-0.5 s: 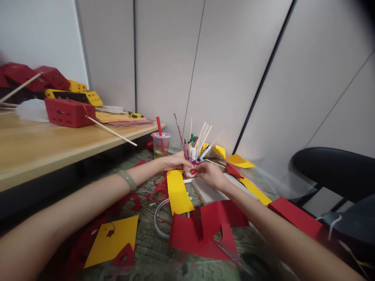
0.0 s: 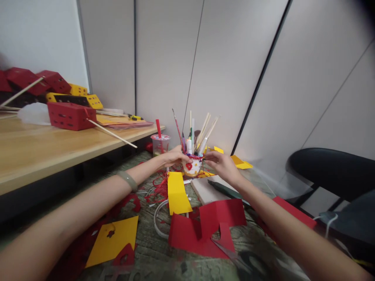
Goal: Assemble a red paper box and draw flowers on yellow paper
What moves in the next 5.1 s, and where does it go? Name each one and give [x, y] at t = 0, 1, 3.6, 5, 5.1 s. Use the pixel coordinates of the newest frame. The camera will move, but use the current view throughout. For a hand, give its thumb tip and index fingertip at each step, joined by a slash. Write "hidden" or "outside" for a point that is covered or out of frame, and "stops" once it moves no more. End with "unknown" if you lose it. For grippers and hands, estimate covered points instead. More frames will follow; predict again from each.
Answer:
pen cup with brushes and sticks: [193, 165] [201, 170] [190, 152] stops
red paper box with cutouts and a yellow flower: [290, 216] [290, 216] [290, 216] [278, 214] [282, 219]
left hand: [194, 153]/[196, 152] [205, 155]/[208, 154] [217, 170]/[217, 170] [270, 244]/[256, 185] [267, 246]/[260, 190]
right hand: [205, 161]/[203, 157] [209, 154]/[209, 153] unknown

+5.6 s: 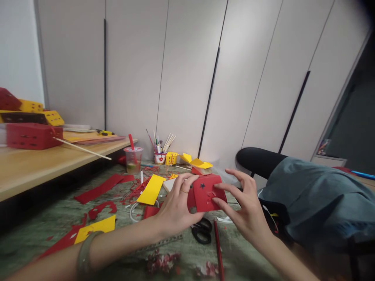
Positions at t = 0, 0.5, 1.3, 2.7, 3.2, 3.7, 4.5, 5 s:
red paper box with cutouts and a yellow flower: [208, 193] [207, 193] [205, 193] [205, 191] [205, 189] [202, 186] [220, 191] [209, 187]
left hand: [201, 208]/[199, 176] [201, 211]/[198, 177] [200, 207]/[199, 177] [200, 207]/[197, 175] [202, 207]/[194, 174] [201, 207]/[189, 174] [210, 210]/[199, 176] [200, 204]/[199, 177]
right hand: [219, 196]/[217, 187] [220, 191]/[216, 190] [215, 192]/[210, 188] [215, 190]/[210, 185] [219, 187]/[217, 177] [213, 193]/[208, 178] [232, 202]/[231, 174] [221, 187]/[221, 176]

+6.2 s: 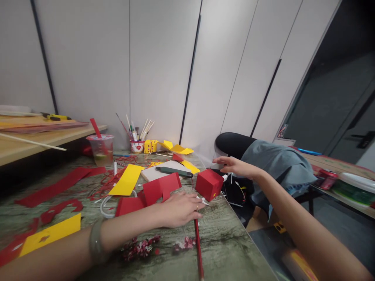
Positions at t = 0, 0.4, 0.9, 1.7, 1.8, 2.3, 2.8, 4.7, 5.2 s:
red paper box with cutouts and a yellow flower: [209, 184] [209, 184] [198, 181] [185, 161] [185, 159] [175, 157] [176, 160] [201, 181] [201, 181]
creased red paper rectangle: [162, 187] [162, 187] [162, 187] [162, 187] [162, 187] [162, 187] hidden [156, 188] [196, 167]
left hand: [202, 216]/[210, 208] [183, 209]/[189, 201] unknown
right hand: [218, 167]/[212, 163] [211, 169]/[209, 162] [203, 168]/[200, 166] [197, 149]/[196, 152] [199, 147]/[196, 151] [194, 154]/[191, 146] [190, 161]/[188, 147] [173, 186]/[174, 182] [212, 155]/[210, 152]

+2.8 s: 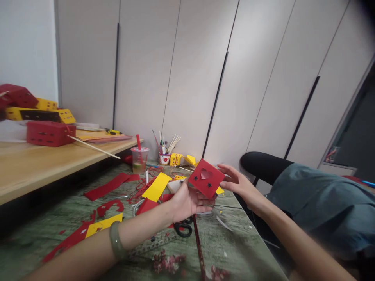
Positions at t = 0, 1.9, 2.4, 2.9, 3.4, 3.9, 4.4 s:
red paper box with cutouts and a yellow flower: [206, 179] [230, 204] [230, 204] [230, 204] [231, 199] [229, 192] [223, 204]
creased red paper rectangle: hidden [182, 203] [225, 188] [208, 254] stops
red pencil: [198, 244] [198, 244] [198, 244] [194, 234] [193, 228] stops
right hand: [219, 181]/[216, 166] [199, 204]/[200, 200] [242, 177]/[239, 174] [234, 224]/[233, 223] [235, 207]/[240, 184] [236, 214]/[253, 178] [232, 218]/[242, 185]

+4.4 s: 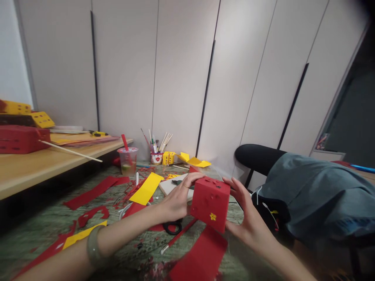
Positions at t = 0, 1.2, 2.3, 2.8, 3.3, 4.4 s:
red paper box with cutouts and a yellow flower: [210, 203] [209, 202] hidden [200, 220] stops
yellow paper with a flower cutout: [84, 233] [84, 233] [84, 233] [75, 251] [79, 203] [128, 176]
red paper with a notch: [138, 209] [138, 209] [138, 209] [138, 209] [132, 216] hidden
small red paper scrap with a hole: [75, 266] [75, 266] [75, 266] [67, 270] [77, 216] [100, 240]
left hand: [204, 208]/[204, 177] [206, 214]/[205, 181] [79, 215]/[90, 212] [62, 266]/[87, 248] [72, 203]/[77, 200] [120, 183]/[131, 173]

